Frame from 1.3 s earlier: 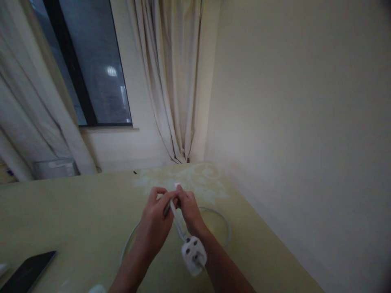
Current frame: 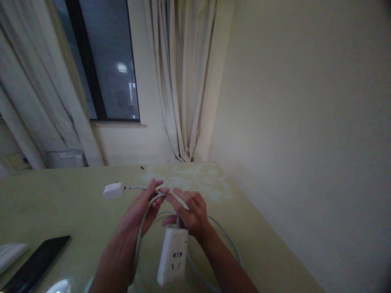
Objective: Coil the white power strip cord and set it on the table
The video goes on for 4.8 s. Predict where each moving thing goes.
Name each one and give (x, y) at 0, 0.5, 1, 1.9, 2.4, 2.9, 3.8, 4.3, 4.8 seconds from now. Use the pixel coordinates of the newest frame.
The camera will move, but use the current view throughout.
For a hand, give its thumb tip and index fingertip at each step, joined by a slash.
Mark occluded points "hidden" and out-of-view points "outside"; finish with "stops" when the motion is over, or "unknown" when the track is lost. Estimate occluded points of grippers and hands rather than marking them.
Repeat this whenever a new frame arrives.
white power strip with cord: (173, 255) (213, 220) (278, 175) (171, 177) (173, 171) (142, 171) (148, 164) (126, 173) (134, 164)
left hand: (156, 182)/(162, 182) (136, 182)/(138, 184) (75, 180)/(82, 187) (182, 188)/(182, 194) (182, 187)/(178, 196) (166, 179)/(166, 189) (176, 185)/(172, 175) (171, 182)/(164, 177) (168, 181)/(161, 176)
right hand: (164, 220)/(164, 201) (187, 198)/(181, 192) (258, 171)/(258, 183) (164, 205)/(168, 203) (181, 182)/(176, 195) (184, 179)/(167, 205) (184, 181)/(186, 190) (167, 209)/(172, 175) (163, 208)/(162, 208)

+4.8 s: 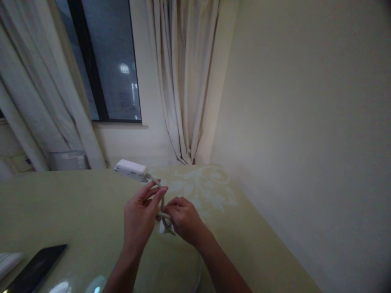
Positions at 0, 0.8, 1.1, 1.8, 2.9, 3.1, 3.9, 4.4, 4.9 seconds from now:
white power strip with cord: (131, 169) (120, 182) (116, 178) (136, 171) (143, 178) (131, 178) (142, 189) (121, 185) (150, 179)
left hand: (166, 188)/(160, 182) (164, 187)/(157, 185) (162, 187)/(156, 189) (173, 198)/(163, 204) (170, 190)/(164, 189) (156, 185)/(154, 191) (149, 189)/(152, 188) (131, 189)/(126, 192) (138, 186)/(140, 193)
right hand: (162, 216)/(160, 216) (170, 201)/(172, 194) (187, 191)/(185, 190) (173, 200)/(172, 209) (167, 200)/(163, 192) (160, 218)/(159, 199) (171, 215)/(168, 217) (223, 257)/(220, 260) (241, 239)/(234, 245)

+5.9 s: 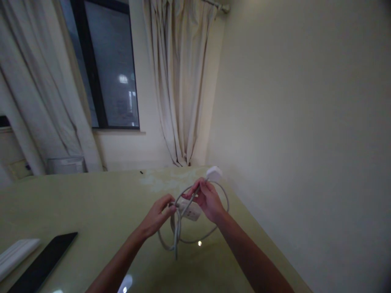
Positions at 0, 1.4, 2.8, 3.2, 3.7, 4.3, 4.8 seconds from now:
white power strip with cord: (189, 209) (196, 228) (204, 251) (202, 193) (147, 183) (176, 192) (173, 193)
left hand: (178, 204)/(175, 209) (173, 192)/(171, 180) (120, 179)/(120, 184) (81, 182)/(85, 181) (104, 176)/(110, 177) (130, 197)/(133, 207) (147, 193)/(145, 198)
right hand: (202, 180)/(196, 189) (174, 200)/(174, 205) (193, 229)/(191, 232) (197, 197)/(197, 188) (161, 198)/(149, 187) (162, 200)/(158, 195) (172, 237)/(163, 228)

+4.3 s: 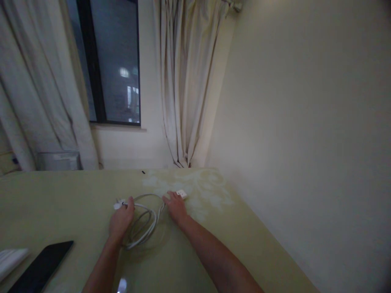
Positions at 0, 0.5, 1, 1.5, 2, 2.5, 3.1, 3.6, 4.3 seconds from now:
white power strip with cord: (181, 195) (179, 196) (166, 197) (167, 196) (167, 196) (167, 196) (167, 196) (168, 195) (194, 199)
left hand: (132, 199)/(135, 210) (152, 195)/(149, 201) (137, 213)/(147, 205) (174, 240)/(181, 228) (171, 235)/(178, 225) (171, 236)/(176, 235) (167, 235)/(172, 226) (137, 224)/(137, 222) (174, 230)/(171, 232)
right hand: (166, 203)/(162, 197) (178, 245)/(169, 235) (177, 236)/(172, 234) (179, 236)/(175, 230) (177, 231)/(174, 226) (176, 235)/(173, 230) (180, 232)/(176, 228) (183, 227)/(182, 227) (190, 218)/(188, 218)

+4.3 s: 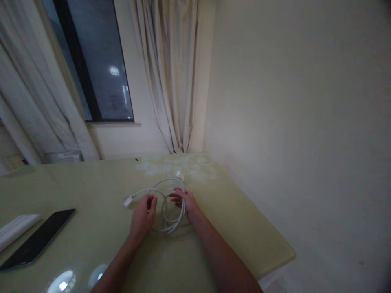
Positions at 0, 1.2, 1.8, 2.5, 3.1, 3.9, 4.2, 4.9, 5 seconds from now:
white power strip with cord: (180, 176) (179, 178) (172, 182) (171, 183) (176, 186) (170, 181) (174, 184) (161, 172) (155, 172)
left hand: (158, 198)/(158, 201) (159, 197)/(163, 201) (166, 201)/(168, 200) (165, 205)/(165, 195) (168, 204)/(166, 197) (142, 191)/(146, 191) (163, 212)/(166, 194) (125, 191)/(133, 194) (123, 191)/(130, 194)
right hand: (174, 188)/(174, 190) (173, 188)/(171, 189) (179, 185)/(167, 195) (183, 183)/(175, 195) (176, 191)/(167, 199) (206, 176)/(198, 182) (195, 181)/(195, 178) (181, 192)/(182, 190) (181, 193)/(181, 192)

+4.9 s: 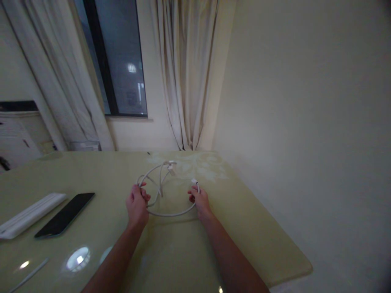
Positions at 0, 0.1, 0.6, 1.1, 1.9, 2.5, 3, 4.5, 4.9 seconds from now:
white power strip with cord: (172, 167) (166, 166) (169, 170) (184, 178) (215, 168) (213, 158) (218, 155) (171, 192) (182, 172)
left hand: (139, 182)/(146, 185) (137, 182)/(144, 185) (147, 181)/(152, 187) (168, 193)/(163, 203) (142, 182)/(145, 188) (148, 191)/(151, 187) (151, 192)/(151, 195) (160, 194)/(162, 189) (167, 196)/(172, 194)
right hand: (191, 189)/(191, 187) (190, 189)/(190, 188) (191, 186)/(189, 183) (192, 180)/(189, 186) (216, 180)/(212, 181) (211, 179)/(211, 180) (212, 179)/(213, 182) (183, 193)/(180, 197) (180, 189)/(179, 199)

